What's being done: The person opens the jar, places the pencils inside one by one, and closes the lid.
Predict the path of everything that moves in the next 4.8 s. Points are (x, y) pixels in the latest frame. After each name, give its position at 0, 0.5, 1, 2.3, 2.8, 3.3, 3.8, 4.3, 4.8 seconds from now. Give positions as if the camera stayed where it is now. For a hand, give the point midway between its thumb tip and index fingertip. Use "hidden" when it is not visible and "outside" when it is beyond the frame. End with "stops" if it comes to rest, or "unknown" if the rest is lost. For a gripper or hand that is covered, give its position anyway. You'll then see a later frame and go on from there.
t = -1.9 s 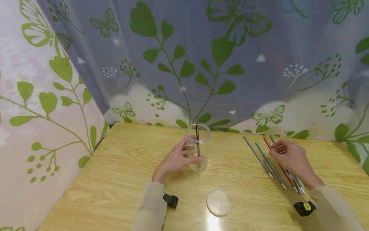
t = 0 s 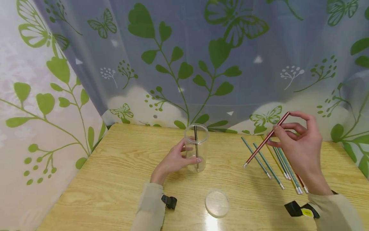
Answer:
red pencil with dark stripes: (267, 139) (259, 129) (253, 121) (219, 120) (209, 127) (201, 140) (197, 147) stops
right hand: (275, 120) (273, 113) (268, 105) (231, 104) (217, 111) (204, 120) (197, 130) (195, 134) (195, 132)

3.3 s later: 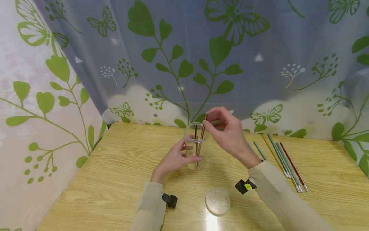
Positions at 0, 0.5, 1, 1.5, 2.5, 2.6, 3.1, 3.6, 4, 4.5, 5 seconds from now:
red pencil with dark stripes: (201, 139) (197, 146) stops
right hand: (204, 119) (197, 129) (195, 133) (195, 131) (222, 133) (225, 134) (241, 137) (252, 141) (260, 142) (270, 144) (274, 151)

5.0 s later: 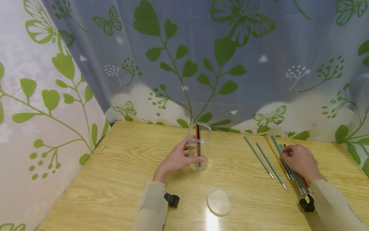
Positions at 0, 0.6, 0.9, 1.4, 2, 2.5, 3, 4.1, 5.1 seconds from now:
yellow pencil: (292, 169) (292, 170) (293, 170) (293, 170) (292, 165) (288, 158) (282, 154) (269, 132) (258, 113)
right hand: (277, 152) (275, 154) (275, 155) (278, 150) (281, 142) (286, 136) (284, 133) (281, 114) (275, 99)

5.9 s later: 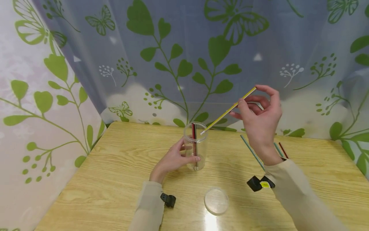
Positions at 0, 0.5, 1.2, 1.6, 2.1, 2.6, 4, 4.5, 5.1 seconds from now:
yellow pencil: (228, 111) (216, 117) (199, 133) (196, 142) (196, 145) stops
right hand: (243, 96) (226, 101) (201, 113) (194, 121) (194, 125) (195, 126) (217, 125) (237, 130) (259, 138)

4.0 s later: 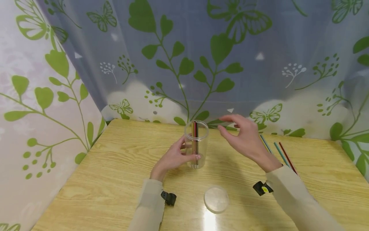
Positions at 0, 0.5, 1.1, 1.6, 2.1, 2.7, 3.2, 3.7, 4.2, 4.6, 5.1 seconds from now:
red pencil: (292, 165) (292, 165) (292, 165) (292, 165) (292, 165) (292, 165) (294, 166) (301, 166) (307, 167) (308, 168) (302, 165)
right hand: (218, 124) (237, 129) (260, 138) (273, 143) (281, 146) (280, 146) (279, 150) (282, 151) (286, 151) (286, 149) (284, 142)

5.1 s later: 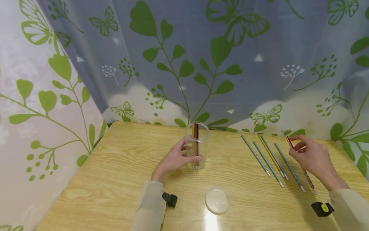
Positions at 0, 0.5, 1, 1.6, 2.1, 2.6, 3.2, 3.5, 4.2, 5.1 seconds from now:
red pencil: (301, 164) (292, 158) (284, 150) (278, 139) (276, 132) (268, 124) (258, 114) (252, 109) (233, 107) (208, 118)
right hand: (284, 143) (282, 136) (282, 130) (284, 121) (285, 117) (281, 108) (274, 99) (267, 95) (248, 92) (214, 104)

